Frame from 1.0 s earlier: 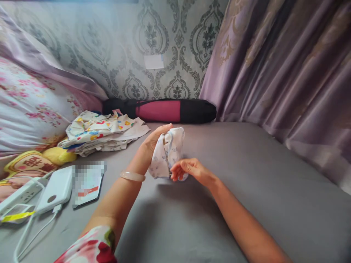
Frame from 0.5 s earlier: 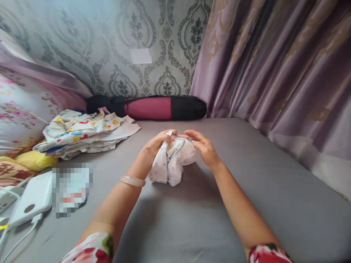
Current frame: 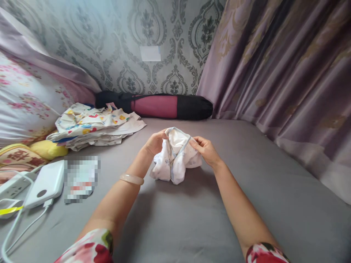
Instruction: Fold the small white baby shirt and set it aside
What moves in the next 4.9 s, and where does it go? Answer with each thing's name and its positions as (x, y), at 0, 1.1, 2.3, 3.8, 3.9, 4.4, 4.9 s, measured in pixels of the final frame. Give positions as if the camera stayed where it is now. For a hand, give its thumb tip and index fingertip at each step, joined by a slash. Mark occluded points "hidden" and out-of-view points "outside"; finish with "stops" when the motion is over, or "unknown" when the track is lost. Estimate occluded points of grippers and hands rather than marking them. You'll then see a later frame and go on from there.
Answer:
small white baby shirt with blue trim: (176, 156) (186, 153) (192, 157) (194, 136) (196, 142) (195, 131) (195, 128)
left hand: (168, 138)/(175, 131) (177, 137)/(177, 136) (178, 136)/(174, 135) (173, 104)/(167, 105) (177, 112)/(169, 110) (183, 106)/(177, 106) (179, 97)/(174, 99)
right hand: (190, 141)/(188, 143) (202, 135)/(200, 136) (209, 137)/(208, 137) (233, 115)/(229, 115) (229, 118)/(228, 118) (224, 114)/(223, 116) (228, 105)/(226, 107)

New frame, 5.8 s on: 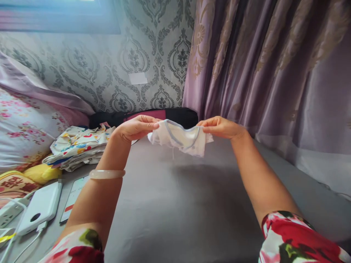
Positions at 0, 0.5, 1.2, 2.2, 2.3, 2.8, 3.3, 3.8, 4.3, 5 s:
small white baby shirt with blue trim: (180, 137) (178, 153) (178, 142) (177, 177) (177, 179) (178, 180) (178, 172) (178, 168) (178, 166) (178, 164)
left hand: (163, 127)/(163, 129) (163, 123)/(160, 125) (162, 119)/(162, 120) (160, 145)/(158, 146) (161, 149)/(161, 149) (164, 151)/(162, 152) (165, 147)/(164, 148) (165, 145)/(164, 146) (160, 146)/(156, 152) (145, 167)/(139, 170)
right hand: (201, 130)/(198, 133) (198, 125)/(197, 126) (196, 119)/(195, 120) (192, 145)/(191, 147) (191, 149)/(190, 150) (188, 152)/(188, 153) (188, 148)/(188, 149) (187, 145)/(188, 146) (193, 145)/(194, 151) (210, 162)/(212, 163)

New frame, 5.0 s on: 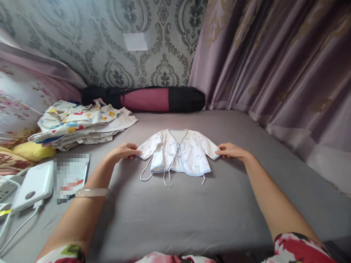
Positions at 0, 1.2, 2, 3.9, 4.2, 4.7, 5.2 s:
left hand: (144, 153)/(138, 154) (150, 170)/(148, 159) (147, 169)/(150, 163) (169, 168)/(168, 170) (169, 168)/(171, 171) (177, 166)/(180, 165) (170, 159)/(171, 157)
right hand: (214, 151)/(216, 152) (216, 169)/(211, 156) (211, 170)/(208, 160) unknown

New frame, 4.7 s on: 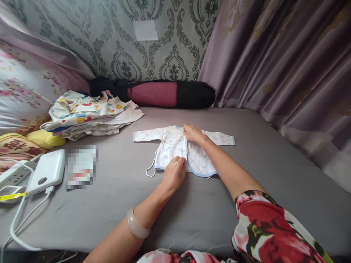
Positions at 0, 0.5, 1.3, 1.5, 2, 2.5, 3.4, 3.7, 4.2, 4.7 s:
left hand: (183, 164)/(186, 162) (176, 156)/(177, 153) (180, 162)/(173, 151) (179, 161)/(174, 151) (180, 159)/(184, 153) (185, 162)/(187, 153) (184, 153)/(181, 154) (183, 156)/(180, 158) (183, 156)/(180, 159) (184, 160)/(181, 162)
right hand: (185, 132)/(184, 132) (185, 133)/(180, 132) (170, 129)/(171, 125) (185, 129)/(183, 127) (188, 161)/(188, 156) (197, 150)/(196, 151) (193, 158)/(187, 152) (197, 161)/(205, 150) (199, 141)/(196, 144) (190, 138)/(187, 137)

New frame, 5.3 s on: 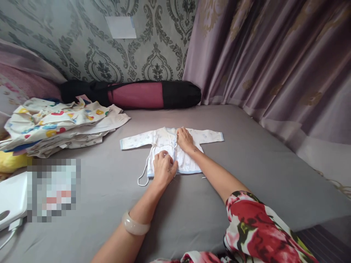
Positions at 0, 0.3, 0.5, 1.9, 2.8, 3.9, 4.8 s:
left hand: (175, 162)/(172, 163) (176, 161)/(178, 151) (182, 163)/(179, 152) (183, 161)/(177, 150) unknown
right hand: (179, 134)/(177, 133) (182, 149)/(179, 141) (186, 153)/(188, 143) (185, 126)/(184, 126) (164, 127)/(162, 127) (198, 154)/(198, 145) (201, 161)/(203, 159)

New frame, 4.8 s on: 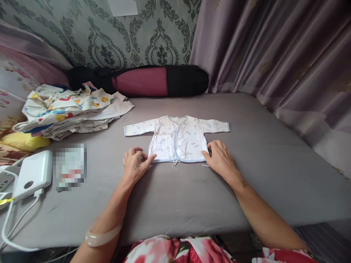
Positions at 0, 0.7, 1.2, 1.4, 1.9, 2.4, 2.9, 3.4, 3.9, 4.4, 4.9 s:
left hand: (154, 156)/(147, 161) (140, 159)/(138, 162) (120, 142)/(117, 144) (128, 129)/(126, 130) (174, 128)/(176, 122) (186, 150)/(184, 139) (189, 142)/(185, 141) (196, 131)/(198, 129) (199, 131)/(198, 124) (201, 130)/(199, 123) (202, 131)/(198, 122)

